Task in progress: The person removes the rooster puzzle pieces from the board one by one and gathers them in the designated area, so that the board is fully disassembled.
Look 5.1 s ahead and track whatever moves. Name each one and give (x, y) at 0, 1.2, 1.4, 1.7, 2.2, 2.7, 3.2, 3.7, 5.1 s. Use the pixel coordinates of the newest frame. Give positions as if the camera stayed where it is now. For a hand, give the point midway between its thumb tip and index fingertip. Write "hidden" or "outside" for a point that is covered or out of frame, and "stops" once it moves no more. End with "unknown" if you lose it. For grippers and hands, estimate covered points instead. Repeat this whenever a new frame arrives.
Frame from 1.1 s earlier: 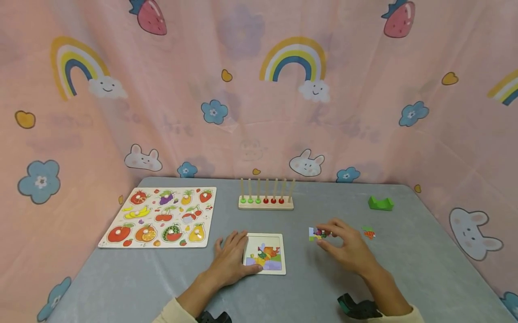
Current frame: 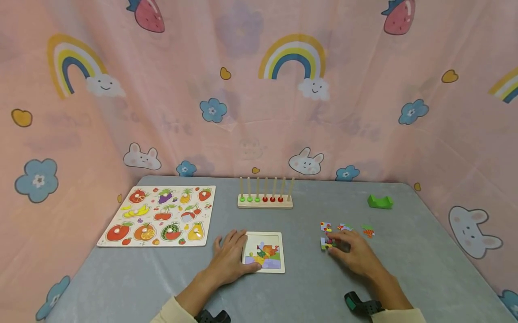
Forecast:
right hand: (333, 242) (315, 228) (311, 227) (299, 227) (281, 226) (272, 234) (267, 247) (271, 244) (271, 242)

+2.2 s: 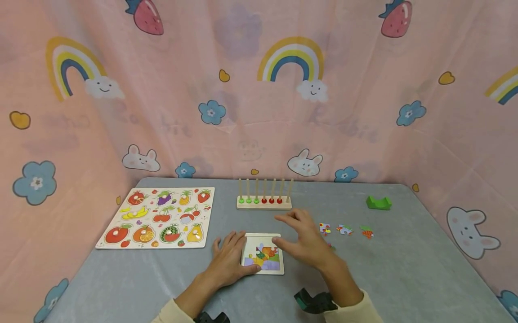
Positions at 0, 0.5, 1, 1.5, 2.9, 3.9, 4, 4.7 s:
green and orange multicolored jigsaw piece: (261, 253) (261, 253) (262, 253) (261, 251) (264, 247) (291, 237) (293, 237) (318, 237)
right hand: (280, 228) (271, 235) (266, 248) (270, 246) (270, 243) (297, 234) (298, 234) (322, 234)

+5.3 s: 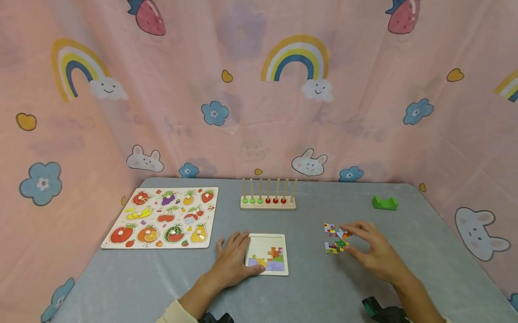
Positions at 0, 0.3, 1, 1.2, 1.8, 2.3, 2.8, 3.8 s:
green and orange multicolored jigsaw piece: (341, 239) (351, 240) (357, 249) stops
right hand: (347, 236) (355, 238) (361, 244) (361, 245) (363, 234) (350, 228) (320, 228) (279, 243)

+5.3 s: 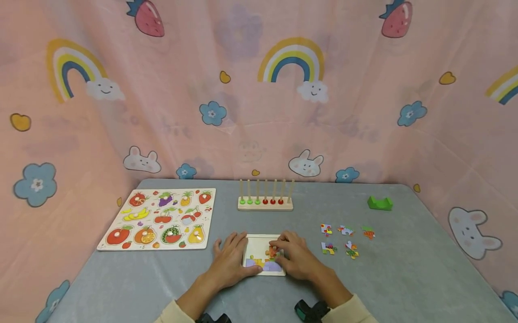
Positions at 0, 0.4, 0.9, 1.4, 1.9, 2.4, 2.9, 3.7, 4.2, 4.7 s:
orange jigsaw piece: (274, 251) (277, 246) (293, 239) (315, 236) (336, 236) (358, 239) (370, 244) (372, 251) stops
right hand: (279, 250) (284, 244) (298, 239) (320, 236) (341, 235) (363, 239) (374, 243) (377, 249) (369, 234) (342, 227)

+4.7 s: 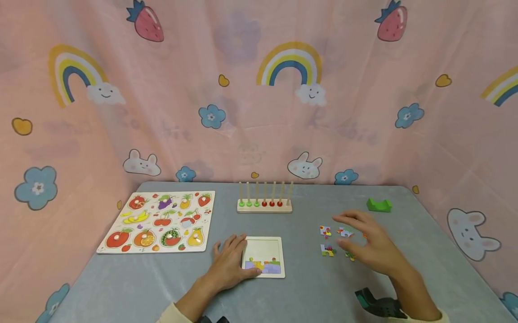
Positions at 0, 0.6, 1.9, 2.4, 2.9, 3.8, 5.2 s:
lavender and yellow corner jigsaw piece: (250, 265) (250, 265) (250, 265) (250, 265) (251, 265) (257, 258) (316, 257)
right hand: (340, 229) (309, 228) (261, 253) (259, 261) (260, 261) (264, 252) (321, 255)

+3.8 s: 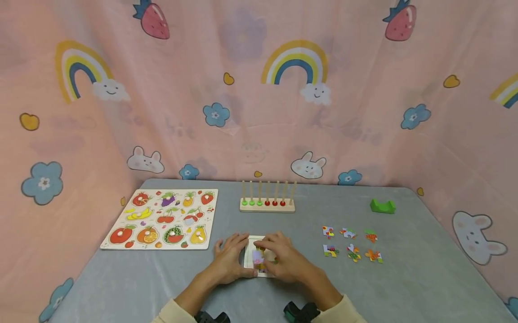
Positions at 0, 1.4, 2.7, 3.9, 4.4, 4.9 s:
lavender and yellow corner jigsaw piece: (259, 257) (319, 258) (334, 274) hidden (334, 274) (334, 274)
right hand: (266, 251) (323, 255) (339, 271) (301, 243) (276, 248) (272, 259)

